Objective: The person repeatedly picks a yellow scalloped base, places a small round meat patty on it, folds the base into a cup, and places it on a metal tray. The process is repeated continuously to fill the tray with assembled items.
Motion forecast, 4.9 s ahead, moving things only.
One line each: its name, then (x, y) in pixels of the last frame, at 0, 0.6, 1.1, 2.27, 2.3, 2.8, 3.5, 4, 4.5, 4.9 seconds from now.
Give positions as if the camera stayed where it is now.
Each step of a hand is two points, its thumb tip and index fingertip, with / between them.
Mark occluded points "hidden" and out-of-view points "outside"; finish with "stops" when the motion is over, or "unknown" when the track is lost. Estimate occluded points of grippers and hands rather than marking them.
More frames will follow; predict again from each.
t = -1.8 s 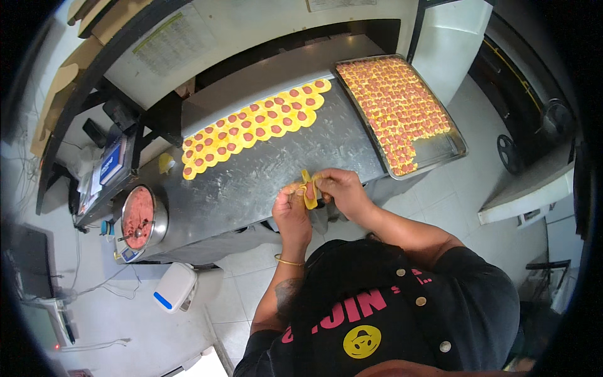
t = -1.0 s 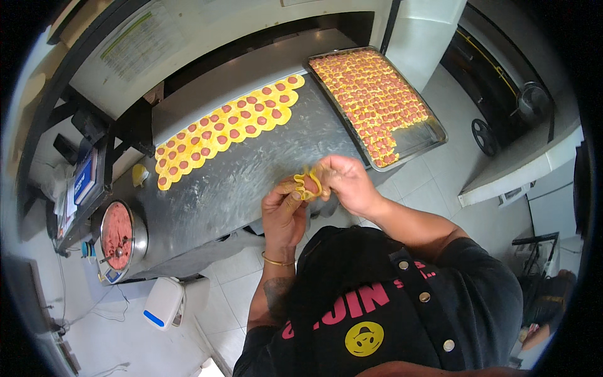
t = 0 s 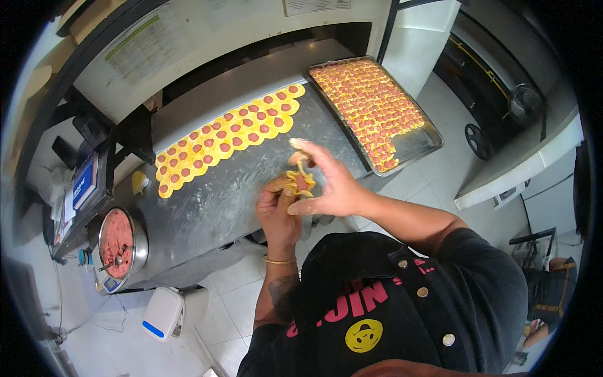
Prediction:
yellow wrapper dumpling with meat filling: (301, 183) (346, 166) (393, 167) (388, 161) (389, 161) (385, 159) hidden hidden hidden hidden
yellow wrapper dumpling with meat filling: (295, 90) (295, 90) (295, 90) (295, 90) (295, 90) (295, 90) (295, 90) (310, 114) (307, 161) (347, 163)
left hand: (288, 187)/(287, 179) (337, 175)/(340, 167) (367, 166)/(377, 161) (368, 179)/(361, 174) (367, 178)/(360, 174) (348, 180)/(342, 176) (302, 163)/(303, 162) (312, 154)/(317, 154) (296, 167)/(302, 159) (333, 168)/(332, 158)
right hand: (294, 193)/(296, 148) (332, 176)/(334, 153) (386, 170)/(387, 159) (391, 166)/(393, 160) (391, 166)/(393, 160) (392, 163)/(391, 158) (314, 111)/(309, 108) (317, 126)/(319, 123) (328, 164)/(324, 159) (353, 165)/(343, 158)

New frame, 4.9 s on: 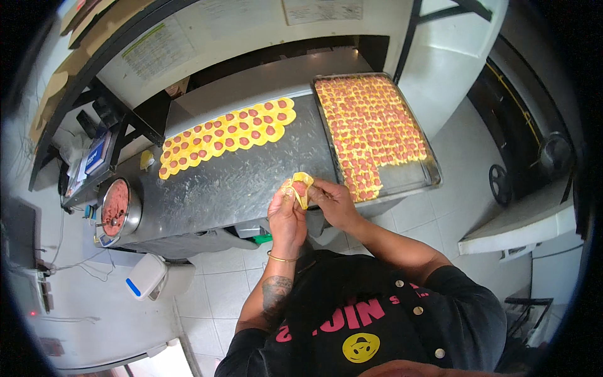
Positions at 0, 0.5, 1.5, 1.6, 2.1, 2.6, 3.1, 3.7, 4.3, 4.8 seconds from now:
yellow wrapper dumpling with meat filling: (300, 188) (313, 222) (207, 268) (212, 266) (258, 257) (310, 250) (374, 224) (387, 218) (391, 189) (378, 194)
left hand: (289, 189)/(293, 179) (292, 228)/(294, 219) (208, 270)/(204, 260) (211, 268)/(207, 260) (254, 256)/(261, 245) (303, 253)/(310, 246) (368, 230)/(372, 223) (357, 205)/(377, 204) (386, 202)/(379, 188) (386, 205)/(377, 188)
right hand: (312, 191)/(305, 181) (322, 225)/(317, 215) (222, 277)/(228, 270) (222, 277)/(228, 270) (237, 260)/(253, 229) (291, 253)/(309, 220) (367, 228)/(370, 211) (379, 225)/(379, 208) (395, 193)/(392, 190) (385, 196)/(377, 190)

